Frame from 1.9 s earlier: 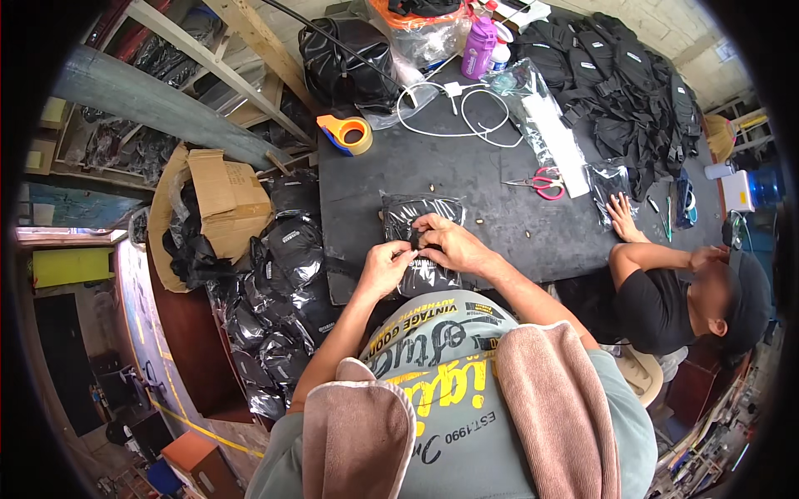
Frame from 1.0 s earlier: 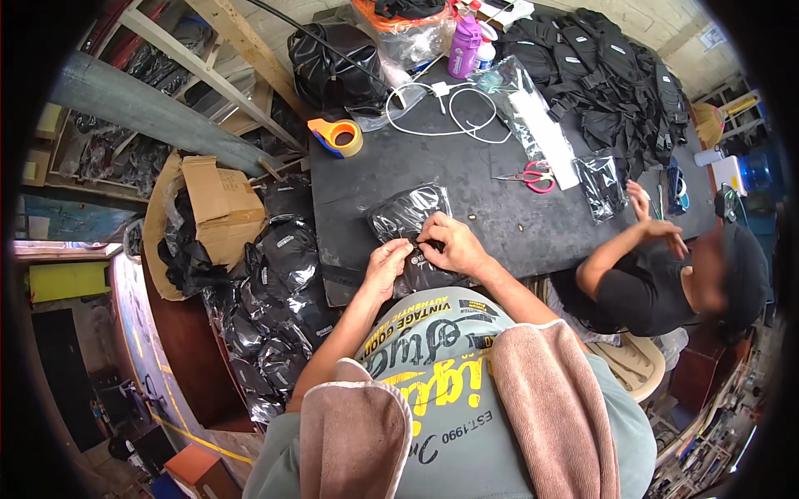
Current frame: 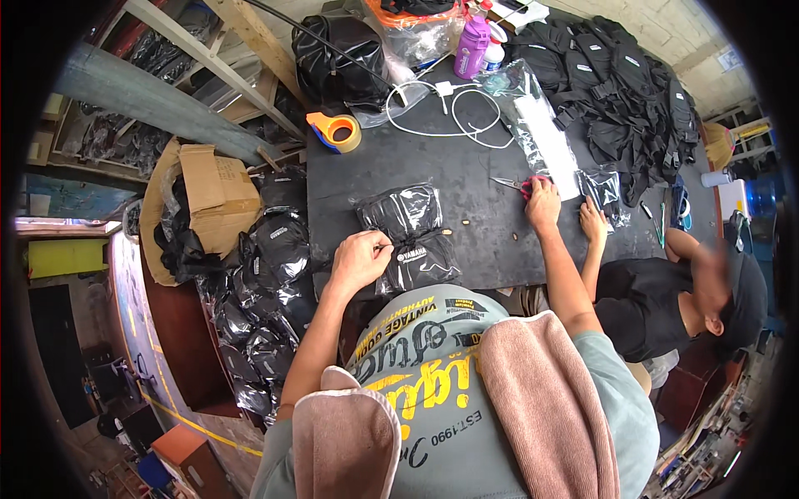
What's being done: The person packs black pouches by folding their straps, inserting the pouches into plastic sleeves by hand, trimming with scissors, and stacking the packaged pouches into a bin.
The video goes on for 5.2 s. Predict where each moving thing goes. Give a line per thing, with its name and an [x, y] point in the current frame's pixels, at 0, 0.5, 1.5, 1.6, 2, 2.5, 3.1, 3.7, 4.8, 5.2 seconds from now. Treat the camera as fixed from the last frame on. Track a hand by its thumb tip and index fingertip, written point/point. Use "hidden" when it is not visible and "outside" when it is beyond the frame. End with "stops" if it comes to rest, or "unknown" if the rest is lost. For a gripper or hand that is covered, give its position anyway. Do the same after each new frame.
tied bundle of wrapped black pouches: [407, 237] [411, 236] [412, 229] [413, 229] [382, 247] [176, 343] hidden hidden [198, 326] [198, 326]
pink-handled scissors: [522, 187] [496, 220] [488, 222] [490, 225] [492, 230] stops
long black fabric strip: hidden hidden hidden hidden hidden hidden [404, 228] [412, 224] [380, 231] [380, 231]
black pouch in plastic sleeve: [603, 197] [603, 197] [603, 197] [603, 197] [603, 197] [603, 197] [603, 197] [512, 151] [423, 244] [417, 241]
left hand: [389, 248]/[384, 248] [391, 246]/[385, 246] [388, 238]/[386, 254] [394, 240]/[391, 251] [352, 282]/[362, 277] [184, 348]/[188, 336] [339, 259]/[338, 257] [320, 239]/[314, 236] [255, 295]/[234, 282] [296, 324]/[279, 324]
right hand: [534, 196]/[533, 182] [506, 227]/[515, 211] [488, 236]/[502, 226] [493, 238]/[507, 228] [503, 217]/[511, 207] [485, 207]/[489, 201] [486, 202]/[487, 198] [504, 169]/[524, 144] [446, 232]/[453, 205] [393, 240]/[396, 201]

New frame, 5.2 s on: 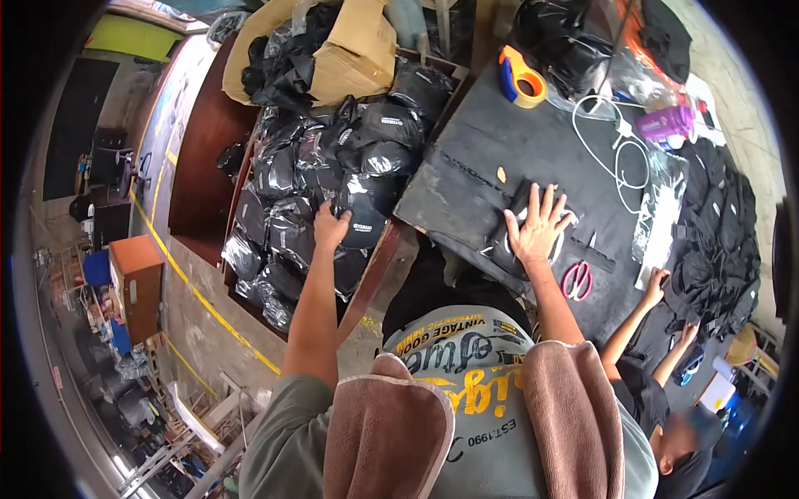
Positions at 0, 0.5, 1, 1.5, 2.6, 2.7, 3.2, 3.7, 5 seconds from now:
black pouch in plastic sleeve: [362, 216] [337, 203] [491, 193] [537, 229] [535, 233] [535, 233] [535, 233] hidden hidden
black pouch in plastic sleeve: [387, 137] [387, 137] [387, 137] [387, 137] [377, 127] [364, 129] [512, 153] [541, 237] [532, 229]
left hand: [347, 212]/[328, 199] [320, 209]/[314, 197] [490, 171]/[500, 146] [505, 235]/[500, 220] [359, 136]/[359, 132] [341, 141]/[339, 136] [469, 193]/[477, 177] [373, 153]/[366, 131] [398, 100]/[385, 101]
right hand: [506, 211]/[535, 183] [514, 208]/[544, 184] [510, 225]/[526, 204] [552, 248]/[586, 239] [520, 211]/[556, 199] [522, 211]/[556, 197] [555, 181]/[545, 169] [590, 235]/[578, 232] [513, 203]/[547, 187]

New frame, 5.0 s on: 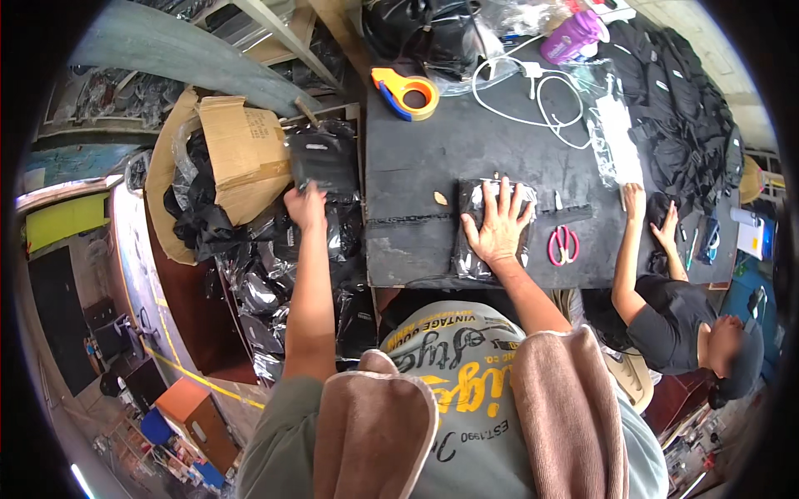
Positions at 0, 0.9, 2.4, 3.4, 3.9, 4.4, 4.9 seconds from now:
black pouch in plastic sleeve: [323, 162] [506, 245] [521, 248] hidden hidden hidden hidden
black Yamaha pouch in plastic sleeve: hidden hidden [435, 237] [501, 225] [496, 233] stops
left hand: [312, 179]/[303, 183] [469, 268]/[454, 259] [397, 284]/[388, 264] [482, 199]/[478, 190] [492, 185]/[446, 187] [484, 209]/[454, 191] [483, 203]/[451, 190]
right hand: [464, 216]/[487, 182] [493, 230]/[518, 191] [500, 224]/[494, 195] [530, 221]/[543, 205] [537, 193]/[542, 195] [522, 213]/[535, 206] [518, 205]/[532, 203]

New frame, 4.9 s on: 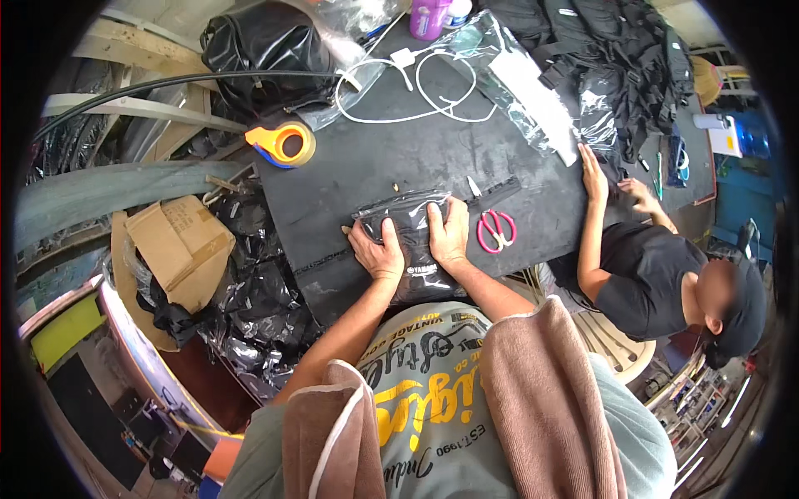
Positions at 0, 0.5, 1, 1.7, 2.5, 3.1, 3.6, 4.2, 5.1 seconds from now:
long black fabric strip: [335, 257] [489, 215] [420, 233] [409, 247] [394, 257] [405, 278] [392, 267] [396, 286] [398, 258]
black Yamaha pouch in plastic sleeve: [413, 247] [417, 240] [414, 241] [412, 245] [399, 264] [396, 270] [395, 258] [404, 263] [397, 247]
left hand: [389, 220]/[358, 217] [384, 208]/[354, 212] [378, 206]/[354, 207] [402, 239]/[398, 241] [395, 265]/[394, 265] [398, 251]/[401, 271] [368, 235]/[359, 237] [408, 263]/[412, 265] [399, 251]/[400, 258]
right hand: [428, 206]/[446, 196] [511, 206]/[515, 203] [414, 244]/[425, 241] [411, 248]/[420, 245] [398, 248]/[415, 246] [403, 297]/[423, 274] [410, 266]/[427, 267] [401, 291]/[414, 283] [409, 271]/[409, 263]

